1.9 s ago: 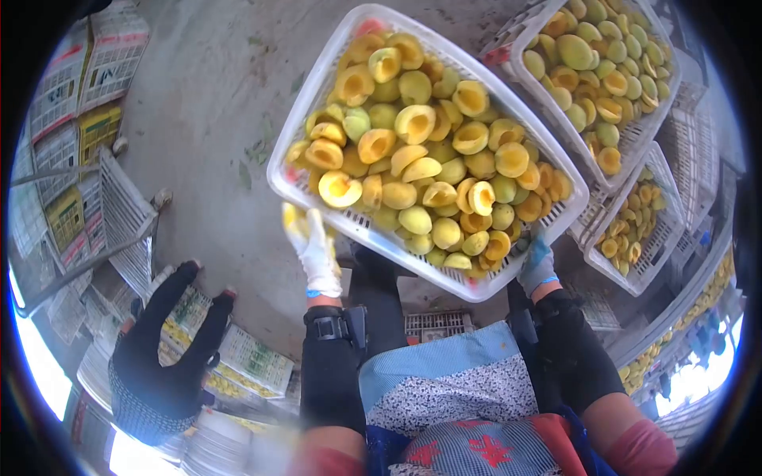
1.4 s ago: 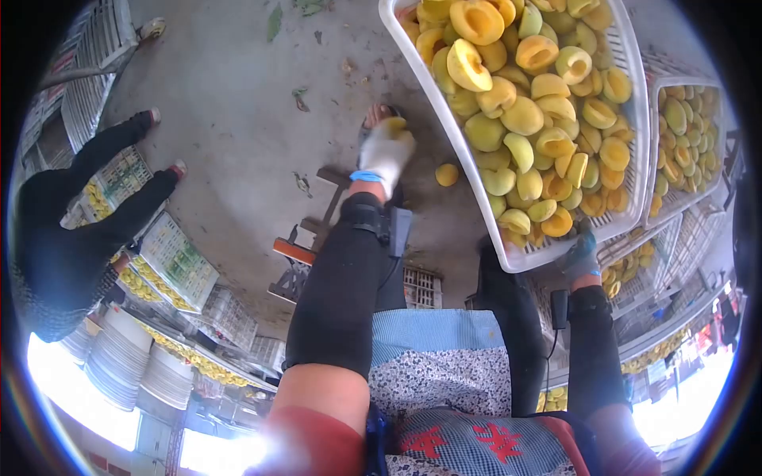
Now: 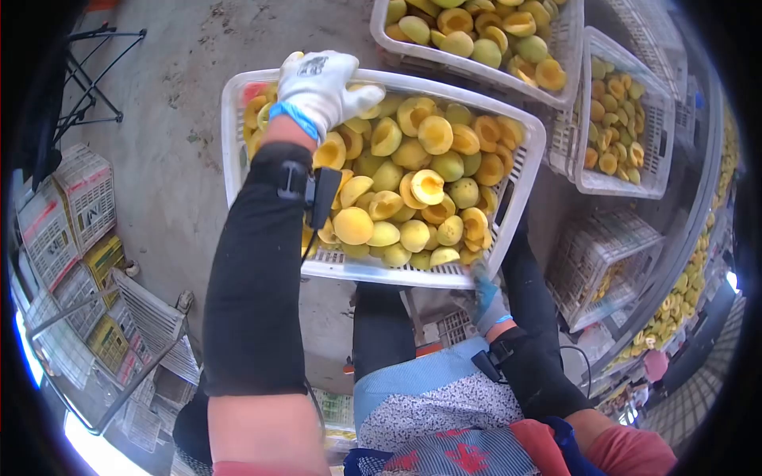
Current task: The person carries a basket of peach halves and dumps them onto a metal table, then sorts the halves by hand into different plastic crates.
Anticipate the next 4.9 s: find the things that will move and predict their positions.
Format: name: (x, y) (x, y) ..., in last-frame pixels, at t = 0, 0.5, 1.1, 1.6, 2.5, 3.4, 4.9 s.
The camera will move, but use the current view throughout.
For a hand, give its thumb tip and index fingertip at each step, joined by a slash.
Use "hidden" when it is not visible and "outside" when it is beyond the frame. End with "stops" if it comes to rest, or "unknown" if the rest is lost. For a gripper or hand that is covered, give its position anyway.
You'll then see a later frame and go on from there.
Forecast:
left hand: (375, 94)/(348, 74) (372, 94)/(338, 78) (375, 90)/(340, 72) (387, 80)/(351, 70) (321, 132)/(269, 113) (293, 192)/(247, 182) (628, 136)/(604, 106)
right hand: (473, 264)/(468, 263) (442, 266)/(439, 255) (452, 261)/(442, 251) (454, 269)/(439, 264) (389, 154)/(391, 114) (275, 161)/(258, 122) (630, 123)/(616, 122)

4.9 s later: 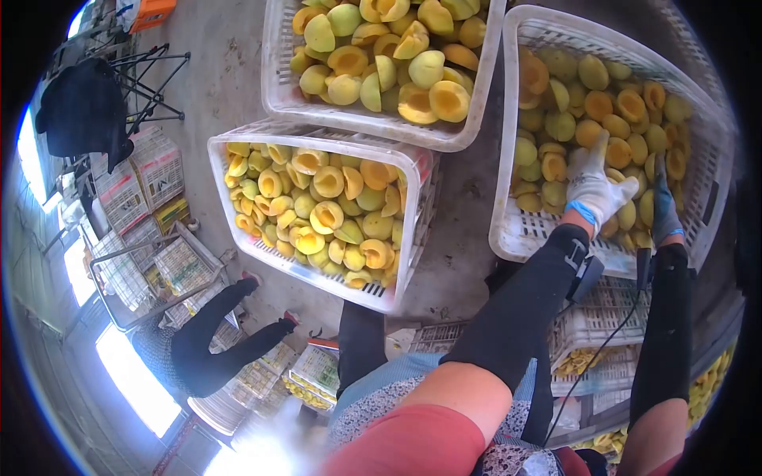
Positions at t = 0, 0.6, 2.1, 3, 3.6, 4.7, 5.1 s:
handful of peach halves: (631, 184) (657, 186) hidden hidden hidden hidden hidden
handful of peach halves: hidden hidden hidden (619, 119) (626, 141) (229, 227) (231, 210)
left hand: (629, 185)/(597, 135) (658, 195)/(637, 150) (314, 225)/(285, 199) (621, 86)/(588, 72) (629, 116)/(610, 97) (234, 231)/(215, 227) (241, 209)/(222, 202)
right hand: (657, 163)/(644, 160) (681, 187)/(665, 171) (381, 218)/(382, 169) (643, 107)/(641, 111) (637, 131)/(628, 117) (228, 213)/(225, 197) (234, 217)/(228, 205)

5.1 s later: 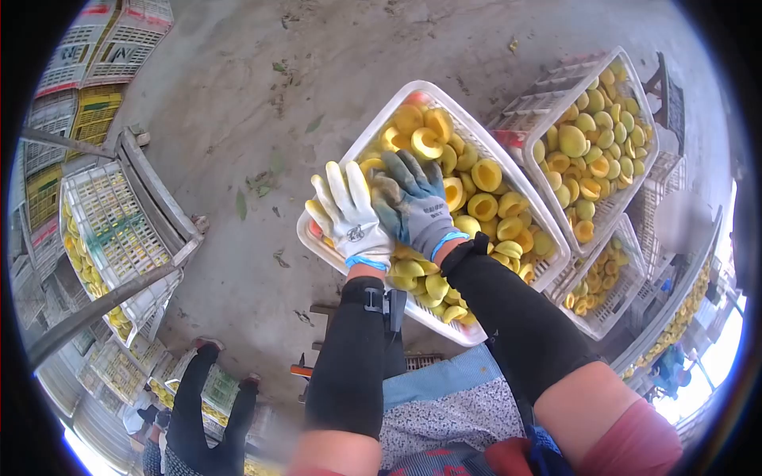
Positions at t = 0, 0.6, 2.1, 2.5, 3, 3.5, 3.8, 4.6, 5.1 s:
handful of peach halves: hidden hidden (581, 294) (611, 304) (514, 298) (500, 291) (494, 294) hidden hidden
left hand: (377, 194)/(351, 164) (396, 198)/(363, 172) (594, 286)/(581, 272) (618, 301)/(608, 280) (511, 315)/(502, 284) (493, 303)/(483, 285) (484, 271)/(469, 251) (470, 220)/(451, 188) (603, 285)/(594, 255)
right hand: (378, 203)/(373, 178) (536, 268)/(562, 237) (591, 285)/(577, 284) (623, 300)/(613, 289) (538, 292)/(535, 282) (509, 288)/(527, 265) (512, 295)/(527, 271) (535, 275)/(545, 249) (607, 278)/(601, 277)

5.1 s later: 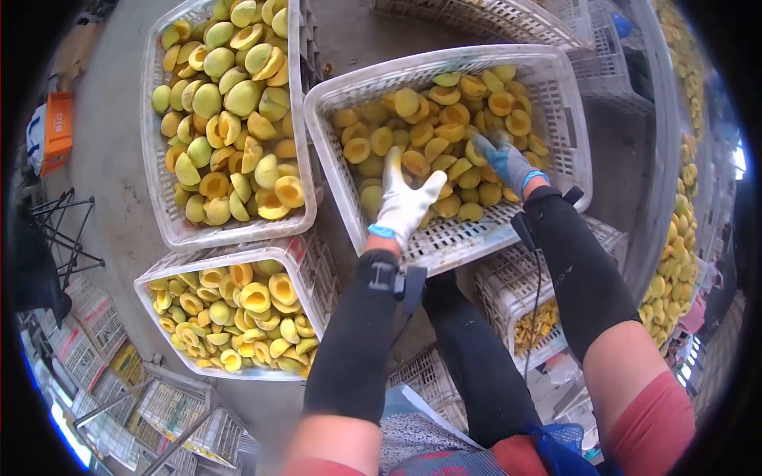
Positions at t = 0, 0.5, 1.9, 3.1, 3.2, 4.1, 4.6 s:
white crate full of large greenish peach halves: (229, 119) (229, 119) (229, 119) (229, 119) (229, 119) (229, 119) (230, 96)
white crate partly filled with small peach halves: (446, 155) (446, 155) (446, 155) (446, 155) (446, 155) (546, 147) (542, 147)
handful of peach halves: hidden (453, 158) (258, 295) hidden hidden hidden hidden
left hand: (443, 175)/(397, 152) (466, 162)/(429, 140) (278, 308)/(244, 287) (198, 317)/(177, 320) (188, 323)/(171, 325) (508, 210)/(469, 183) (136, 122)/(119, 134)
right hand: (473, 140)/(488, 135) (458, 136)/(473, 136) (257, 269)/(256, 259) (168, 312)/(163, 298) (221, 278)/(202, 261) (538, 75)/(535, 55) (280, 71)/(305, 70)

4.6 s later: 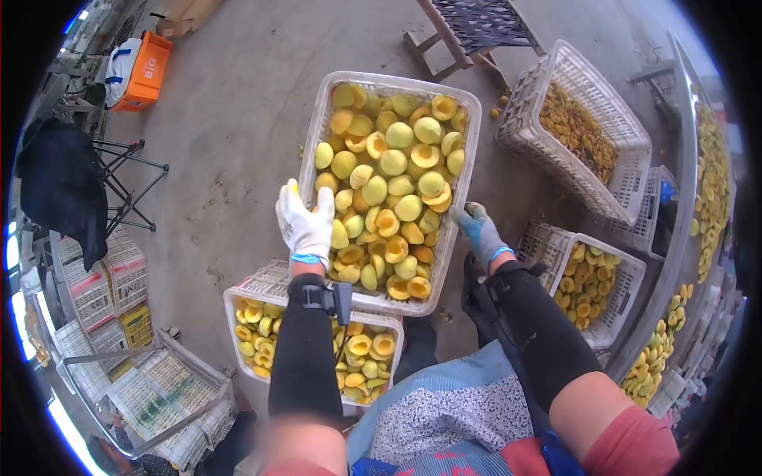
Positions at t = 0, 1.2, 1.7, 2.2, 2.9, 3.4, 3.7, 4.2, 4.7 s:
left hand: (325, 192)/(293, 184) (309, 163)/(299, 171) (366, 173)/(336, 155) (357, 223)/(327, 216) (403, 159)/(369, 154) (429, 180)/(403, 168) (430, 199)/(409, 178) (591, 253)/(578, 247) (577, 239)/(547, 226)
right hand: (451, 212)/(458, 207) (437, 192)/(436, 188) (349, 146)/(344, 121) (375, 194)/(367, 156) (352, 134)/(337, 109) (401, 143)/(402, 117) (499, 227)/(515, 199) (597, 258)/(597, 260) (586, 250)/(584, 257)

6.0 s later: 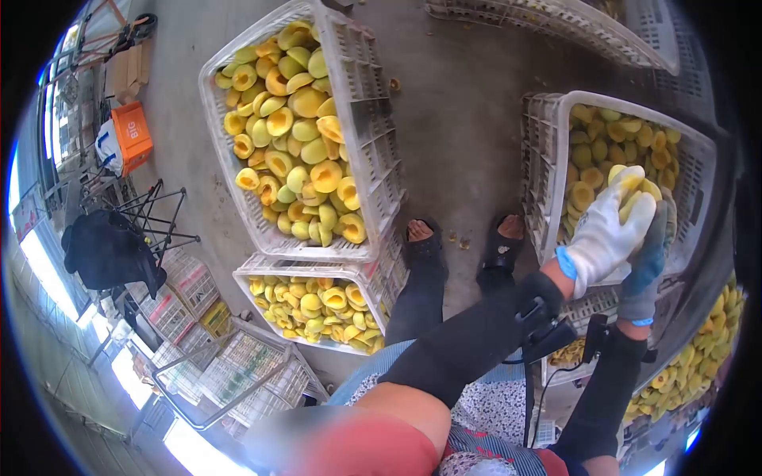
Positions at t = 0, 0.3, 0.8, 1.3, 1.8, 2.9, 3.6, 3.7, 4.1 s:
handful of peach halves: (635, 194) (304, 220) (265, 212) hidden hidden hidden hidden hidden hidden
handful of peach halves: hidden hidden hidden hidden (600, 204) (593, 209) (490, 224) (345, 230) (290, 213)
left hand: (647, 202)/(634, 173) (324, 217)/(320, 175) (272, 213)/(252, 203) (273, 216)/(246, 209) (602, 192)/(570, 174) (594, 194)/(580, 182) (490, 239)/(453, 182) (335, 236)/(314, 204) (299, 240)/(276, 225)
right hand: (640, 220)/(655, 195) (352, 200)/(377, 152) (286, 231)/(273, 209) (389, 212)/(385, 180) (609, 197)/(609, 204) (606, 200)/(595, 190) (538, 182)/(519, 154) (359, 184)/(360, 167) (274, 184)/(285, 159)

